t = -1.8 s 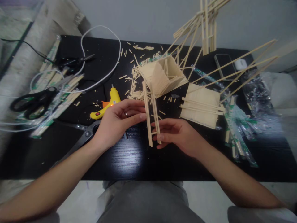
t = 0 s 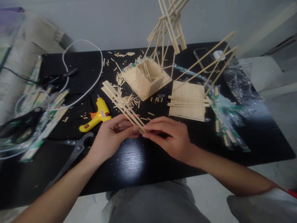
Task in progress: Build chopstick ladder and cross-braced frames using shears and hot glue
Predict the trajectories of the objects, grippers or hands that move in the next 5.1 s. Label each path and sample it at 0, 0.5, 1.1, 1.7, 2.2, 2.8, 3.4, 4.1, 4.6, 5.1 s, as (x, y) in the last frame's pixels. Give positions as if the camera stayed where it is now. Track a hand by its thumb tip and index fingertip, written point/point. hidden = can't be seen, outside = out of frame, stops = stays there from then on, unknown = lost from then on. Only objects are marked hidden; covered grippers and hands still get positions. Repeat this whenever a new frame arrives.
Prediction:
chopstick ladder frame: (125, 108) (124, 111) (124, 113) (127, 116) (131, 115) (136, 122) (147, 140) (150, 135) (152, 129) (154, 128)
yellow hot glue gun: (103, 110) (103, 110) (103, 110) (103, 110) (103, 110) (103, 110) (103, 110) (103, 109) (93, 98) (113, 116)
left hand: (141, 127)/(139, 117) (141, 127)/(142, 122) (141, 128)/(142, 123) (144, 130)/(146, 124) (145, 131)/(147, 127) (141, 125)/(139, 126) (150, 140)/(149, 147) (100, 118)/(96, 111) (103, 105)/(100, 100) (118, 121)/(120, 123)
right hand: (144, 135)/(141, 131) (144, 135)/(138, 131) (145, 134)/(141, 128) (142, 134)/(145, 132) (141, 138)/(144, 132) (140, 141)/(144, 137) (140, 134)/(140, 133) (145, 126)/(147, 126) (147, 123)/(151, 121) (148, 121)/(153, 119)

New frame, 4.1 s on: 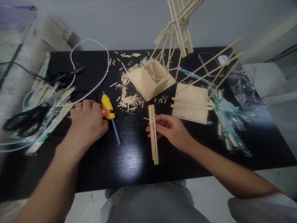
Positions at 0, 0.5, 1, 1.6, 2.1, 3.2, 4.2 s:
chopstick ladder frame: (154, 134) (156, 128) (158, 128) (157, 129) (157, 129) (157, 129) (161, 133)
yellow hot glue gun: (108, 107) (101, 95) (119, 114) (122, 118) (122, 118) (122, 120) (121, 122)
left hand: (104, 116)/(101, 109) (109, 103)/(106, 98) (123, 119)/(125, 121) (127, 122)/(123, 127) (127, 123)/(122, 127) (125, 125)/(123, 127) (125, 127)/(126, 127)
right hand: (149, 125)/(151, 126) (151, 123)/(155, 121) (152, 121)/(157, 120) (152, 122)/(156, 120) (152, 123)/(156, 120) (151, 123)/(155, 120) (154, 121)/(156, 121)

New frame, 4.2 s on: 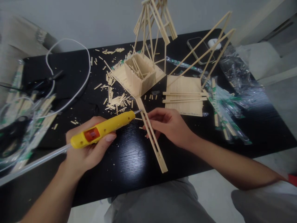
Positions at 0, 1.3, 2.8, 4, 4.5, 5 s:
chopstick ladder frame: (151, 134) (155, 138) (152, 123) (155, 115) stops
yellow hot glue gun: (103, 129) (101, 131) (98, 131) (119, 146) stops
left hand: (111, 132)/(113, 132) (113, 135)/(113, 130) (109, 136)/(112, 130) (127, 150)/(123, 150) (130, 152)/(123, 149) (129, 153)/(123, 151)
right hand: (142, 123)/(145, 121) (142, 125)/(144, 125) (146, 113)/(150, 112) (152, 107)/(155, 107) stops

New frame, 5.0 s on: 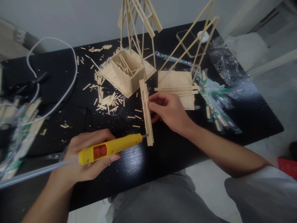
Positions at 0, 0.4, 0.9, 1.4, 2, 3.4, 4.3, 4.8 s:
chopstick ladder frame: (147, 113) (147, 113) (147, 112) (147, 115) (147, 119) (147, 123) (142, 122) (140, 130)
yellow hot glue gun: (110, 148) (109, 147) (109, 153) (112, 153) (111, 155) (112, 157) (77, 124) (85, 118)
left hand: (120, 153)/(114, 151) (119, 152)/(115, 148) (120, 159)/(119, 149) (124, 162)/(125, 142) (125, 166)/(127, 147) (124, 171)/(130, 147) (95, 126)/(101, 123) (102, 118)/(107, 121)
right hand: (143, 105)/(147, 104) (141, 105)/(146, 104) (143, 105)/(146, 104) (141, 105)/(144, 105) (139, 110)/(142, 108) (138, 112)/(138, 112) (134, 115)/(140, 112) (132, 123)/(136, 119)

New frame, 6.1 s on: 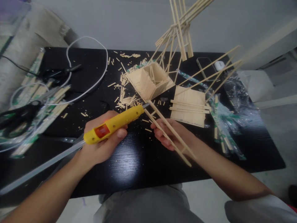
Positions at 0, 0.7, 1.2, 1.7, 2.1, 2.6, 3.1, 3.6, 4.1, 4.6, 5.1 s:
chopstick ladder frame: (169, 133) (160, 129) (155, 127) (153, 128) (149, 134) (145, 141) (144, 142) (144, 143) (144, 143) (144, 145) (143, 149)
yellow hot glue gun: (114, 124) (117, 119) (118, 116) (124, 121) (117, 114) (118, 114) (119, 114) (120, 115) (121, 116) (123, 116) (126, 117)
left hand: (125, 129)/(126, 128) (128, 123)/(129, 124) (136, 122)/(129, 127) (141, 127)/(132, 128) (140, 125)/(131, 123) (142, 128)/(130, 123) (142, 128)/(130, 123) (143, 129)/(131, 123) (144, 130)/(132, 124) (145, 131)/(134, 125) (147, 134)/(136, 126)
right hand: (154, 123)/(151, 127) (156, 117)/(157, 119) (156, 116)/(158, 118) (154, 119)/(160, 119) (148, 132)/(156, 127) (142, 141)/(150, 134) (150, 126)/(151, 122) (159, 118)/(157, 124) (166, 109)/(166, 116) (151, 122)/(150, 125) (162, 109)/(162, 115)

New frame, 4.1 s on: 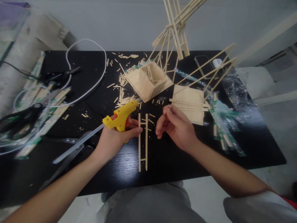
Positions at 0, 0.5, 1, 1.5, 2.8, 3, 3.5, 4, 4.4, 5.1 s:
chopstick ladder frame: (143, 142) (143, 144) (143, 148) (139, 152) (141, 147) (141, 145) stops
yellow hot glue gun: (121, 116) (122, 116) (126, 117) (129, 119) (125, 117) (124, 116) stops
left hand: (144, 129)/(131, 124) (144, 130)/(134, 125) (146, 133)/(135, 126) (148, 138)/(137, 131) (146, 133)/(135, 126) (145, 132)/(134, 125) (145, 131)/(134, 124) stops
right hand: (164, 108)/(165, 115) (150, 121)/(149, 124) (160, 108)/(160, 114) (149, 123)/(150, 124) (157, 110)/(161, 120) (155, 112)/(158, 119) (151, 121)/(151, 125) (160, 108)/(160, 112) (160, 110)/(162, 113) (150, 123)/(154, 133)

